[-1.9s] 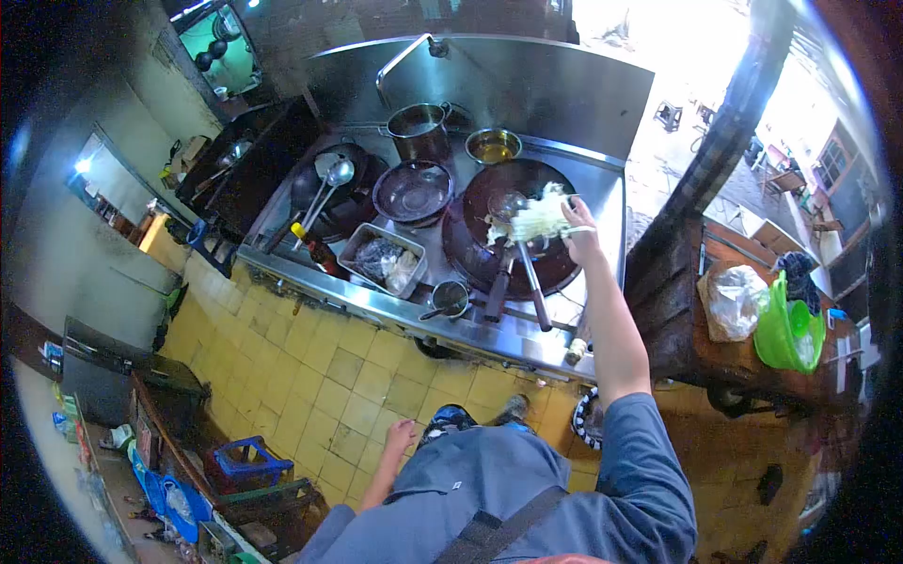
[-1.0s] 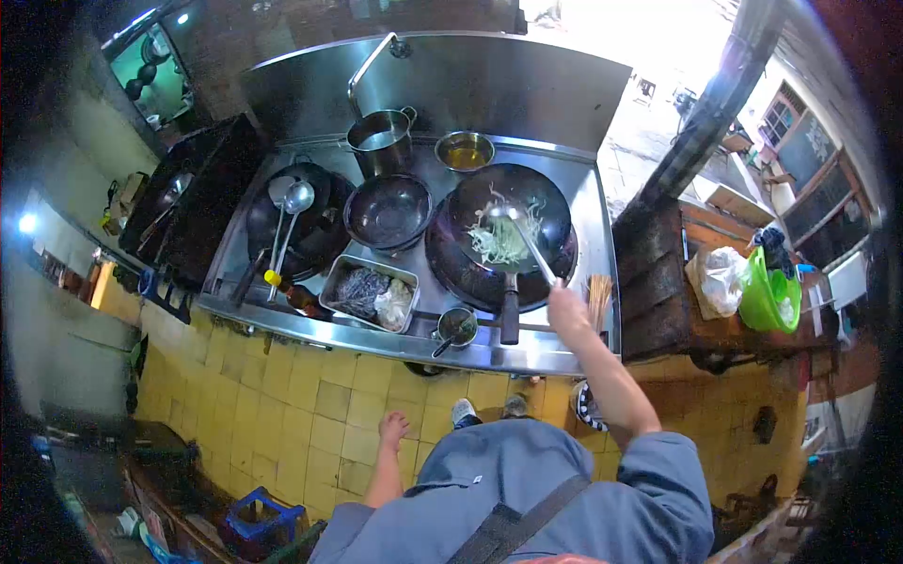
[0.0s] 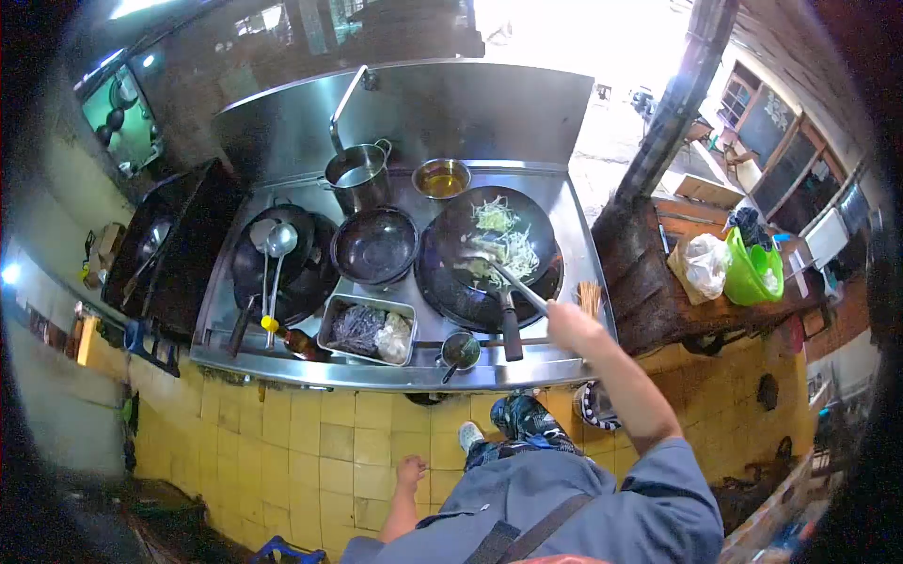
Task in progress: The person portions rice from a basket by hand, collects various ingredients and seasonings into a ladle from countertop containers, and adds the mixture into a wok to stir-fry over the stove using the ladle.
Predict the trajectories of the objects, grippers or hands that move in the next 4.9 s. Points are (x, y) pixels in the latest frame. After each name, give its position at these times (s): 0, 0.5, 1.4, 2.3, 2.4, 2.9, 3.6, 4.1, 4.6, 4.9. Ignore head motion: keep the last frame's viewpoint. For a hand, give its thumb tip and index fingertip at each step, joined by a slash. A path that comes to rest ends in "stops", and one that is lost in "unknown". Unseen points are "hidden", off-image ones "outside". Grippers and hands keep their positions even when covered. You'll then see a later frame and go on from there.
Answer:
long steel ladle: (511, 279) (528, 290) stops
small green plastic scoop: hidden (756, 261) (756, 261) (756, 261) (756, 261) (756, 261) (749, 243) (749, 248) (762, 273) (764, 243)
left hand: (416, 459)/(419, 459) (454, 394)/(452, 392) unknown
right hand: (552, 325)/(554, 314) (562, 333)/(565, 330) (674, 498)/(676, 495) (745, 449)/(745, 449) (755, 423)/(755, 422) (778, 264)/(779, 258) (752, 243)/(750, 232) (753, 252)/(747, 240) (766, 273)/(760, 266) (766, 247)/(765, 234)

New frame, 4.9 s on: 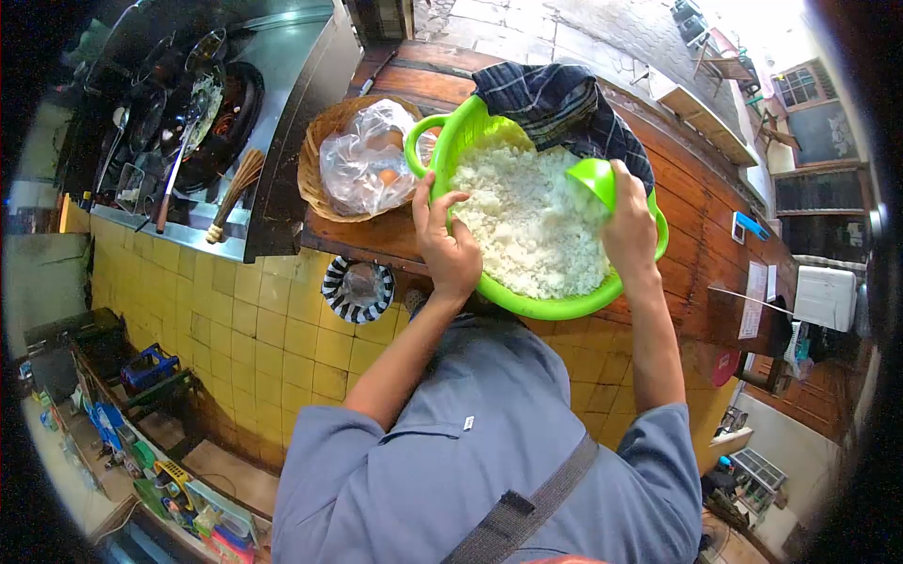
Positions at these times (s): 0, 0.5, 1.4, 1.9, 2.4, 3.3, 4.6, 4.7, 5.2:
small green plastic scoop: (595, 180) (527, 194) (505, 157) (533, 232) (610, 225) (527, 209) (550, 205) (560, 175) (488, 167)
portion of white rice: hidden hidden hidden hidden hidden hidden (534, 225) (540, 191) (483, 187)
left hand: (454, 220)/(464, 199) (453, 222)/(464, 200) (452, 221)/(463, 199) (453, 220)/(460, 200) (456, 222)/(467, 206) (456, 217)/(467, 205) (452, 218)/(454, 185) (452, 219)/(452, 185) (451, 214)/(459, 183)
right hand: (615, 199)/(618, 162) (564, 212)/(534, 169) (540, 175)/(520, 132) (564, 245)/(541, 210) (631, 253)/(633, 207) (551, 236)/(549, 196) (570, 237)/(546, 198) (573, 203)/(561, 159) (519, 177)/(495, 137)

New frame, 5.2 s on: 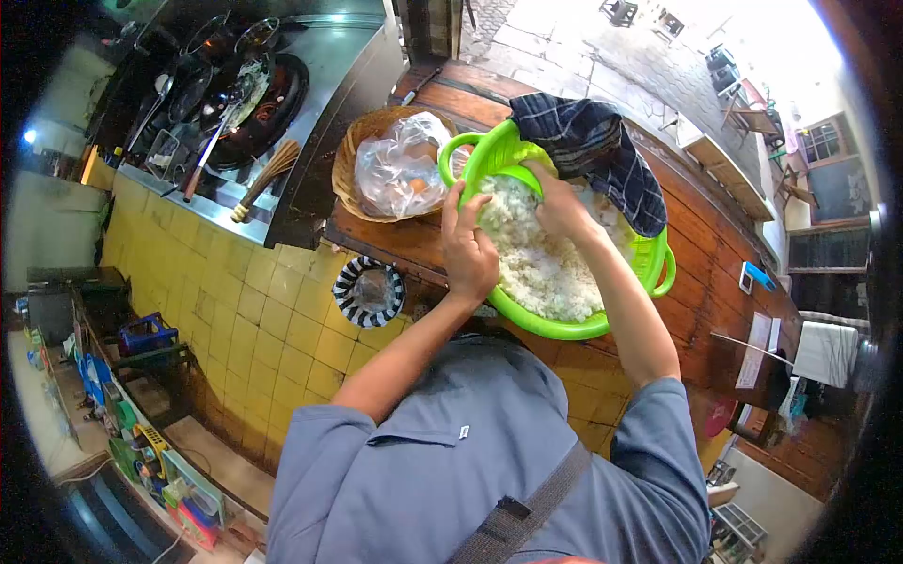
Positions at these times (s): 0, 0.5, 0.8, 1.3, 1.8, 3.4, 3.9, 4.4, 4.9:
small green plastic scoop: (514, 188) (532, 216) (591, 210) (605, 249) (615, 253) (688, 169) (261, 24) (246, 99) (260, 262)
portion of white rice: (506, 206) (511, 224) (566, 209) (574, 239) (566, 243) (659, 172) (248, 31) (229, 104) (229, 104)
left hand: (474, 225)/(486, 196) (478, 230)/(495, 209) (483, 235)/(502, 219) (572, 240)/(580, 217) (541, 219)/(547, 206) (179, 326)/(181, 326) (162, 314)/(160, 310) (140, 242)/(140, 241) (172, 115)/(177, 112)
right hand: (540, 201)/(524, 161) (548, 236)/(537, 198) (583, 228)/(591, 198) (589, 267)/(601, 230) (598, 271)/(600, 243) (685, 147)/(686, 138) (262, 46)/(262, 38) (252, 100)/(260, 89) (265, 278)/(276, 276)

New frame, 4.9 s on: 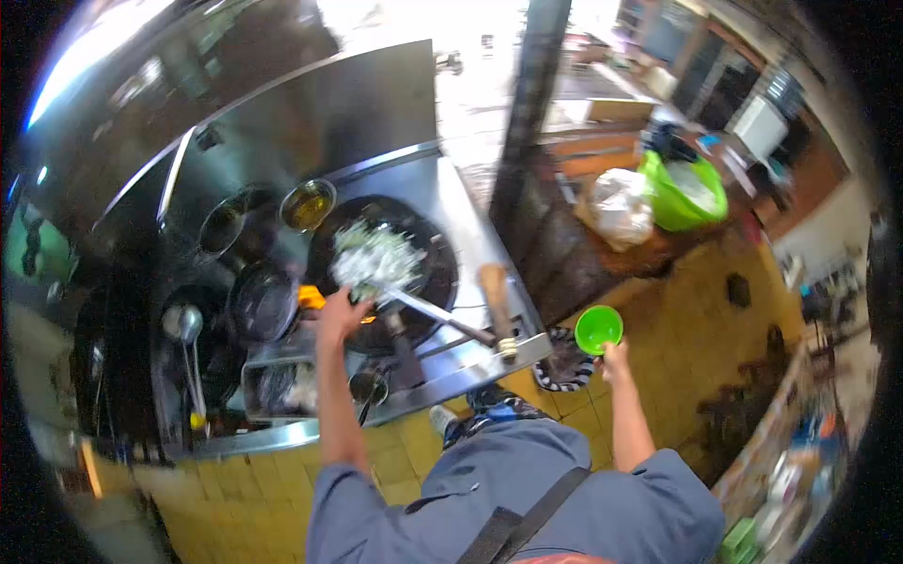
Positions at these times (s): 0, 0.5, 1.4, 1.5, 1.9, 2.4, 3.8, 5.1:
long steel ladle: (423, 307) (423, 307) (395, 298) (399, 295) (402, 281) (400, 282) (394, 275) (420, 284)
black wok with handle: (375, 257) (375, 257) (375, 257) (375, 257) (377, 255) (379, 255) (378, 255) (375, 281)
small green plastic scoop: (598, 330) (720, 178) hidden hidden hidden hidden hidden hidden
left hand: (357, 287)/(355, 283) (366, 311)/(361, 305) (350, 321)/(340, 314) (346, 320)/(335, 307) (407, 374)/(398, 362) (425, 366)/(399, 357) (415, 343)/(415, 353) (431, 365)/(434, 375)
right hand: (603, 342)/(605, 335) (713, 215)/(709, 213) (439, 317)/(426, 326) (445, 312)/(422, 321) (432, 337)/(432, 328) (442, 322)/(455, 322) (432, 306)/(446, 310) (498, 311)/(482, 288)

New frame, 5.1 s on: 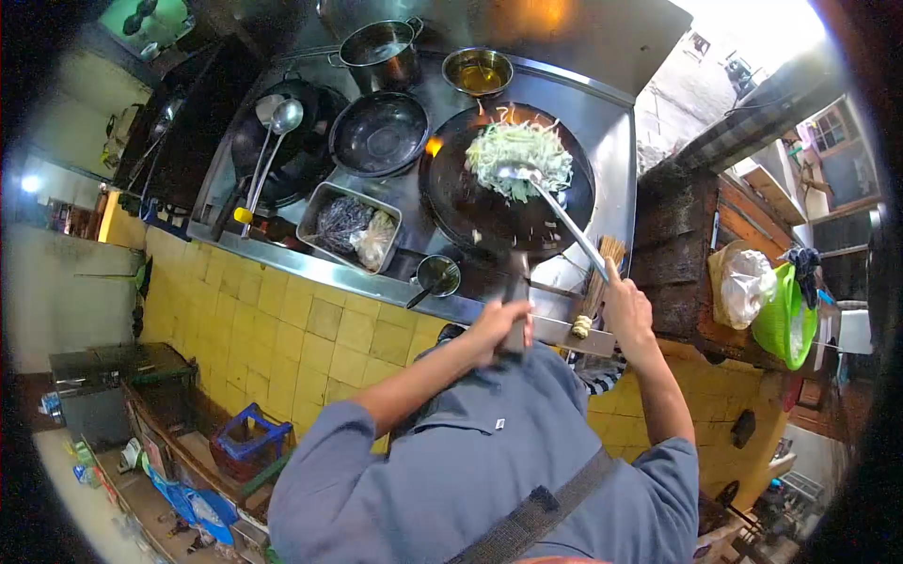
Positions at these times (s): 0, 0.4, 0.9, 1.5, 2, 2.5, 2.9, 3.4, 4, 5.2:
long steel ladle: (563, 219) (546, 205) (574, 196) (526, 207) (556, 184) (548, 235) (548, 234) (560, 188) (549, 229) (536, 199)
black wok with handle: (508, 180) (513, 157) (513, 155) (513, 156) (513, 155) (508, 173) (513, 174) (517, 157) (506, 176) (517, 156)
left hand: (529, 303)/(526, 314) (509, 268)/(502, 267) (507, 268)/(502, 269) (508, 268)/(501, 269) (507, 267)/(501, 269) (528, 265)/(526, 279) (523, 278)/(521, 290) (506, 270)/(501, 275) (543, 277)/(540, 288) (507, 269)/(500, 268)
right hand: (615, 296)/(615, 265) (563, 265)/(572, 263) (582, 262)/(593, 266) (546, 265)/(556, 273) (565, 243)/(574, 249) (619, 303)/(623, 288) (606, 306)/(602, 275) (577, 272)/(583, 265) (600, 293)/(612, 282) (557, 249)/(563, 256)

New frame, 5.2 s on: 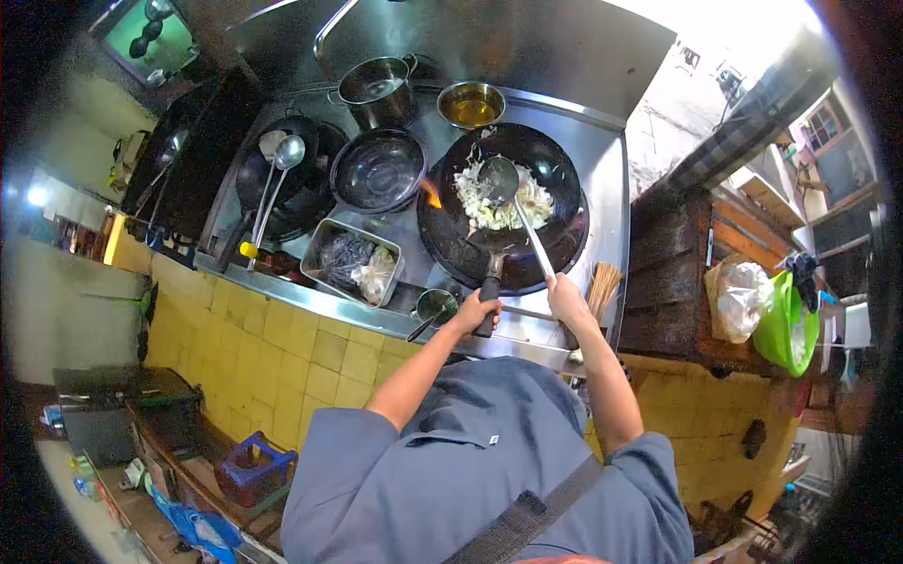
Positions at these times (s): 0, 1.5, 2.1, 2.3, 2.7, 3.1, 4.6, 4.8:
long steel ladle: (529, 231) (561, 220) (544, 242) (539, 245) (548, 253) (566, 235) (541, 269) (550, 252)
black wok with handle: (509, 189) (504, 189) (502, 190) (501, 191) (503, 190) (502, 189) (505, 220) (509, 212)
left hand: (503, 300)/(496, 300) (501, 300)/(494, 301) (500, 299)/(495, 300) (499, 299)/(494, 300) (499, 300)/(494, 300) (499, 299)/(495, 301) (534, 336)/(531, 346) (514, 315)/(513, 326)
right hand: (550, 279)/(557, 285) (574, 279)/(585, 283) (562, 293)/(574, 299) (562, 293)/(573, 298) (569, 311)/(579, 316) (585, 298)/(595, 306) (602, 330)/(595, 303) (602, 318)/(598, 291)

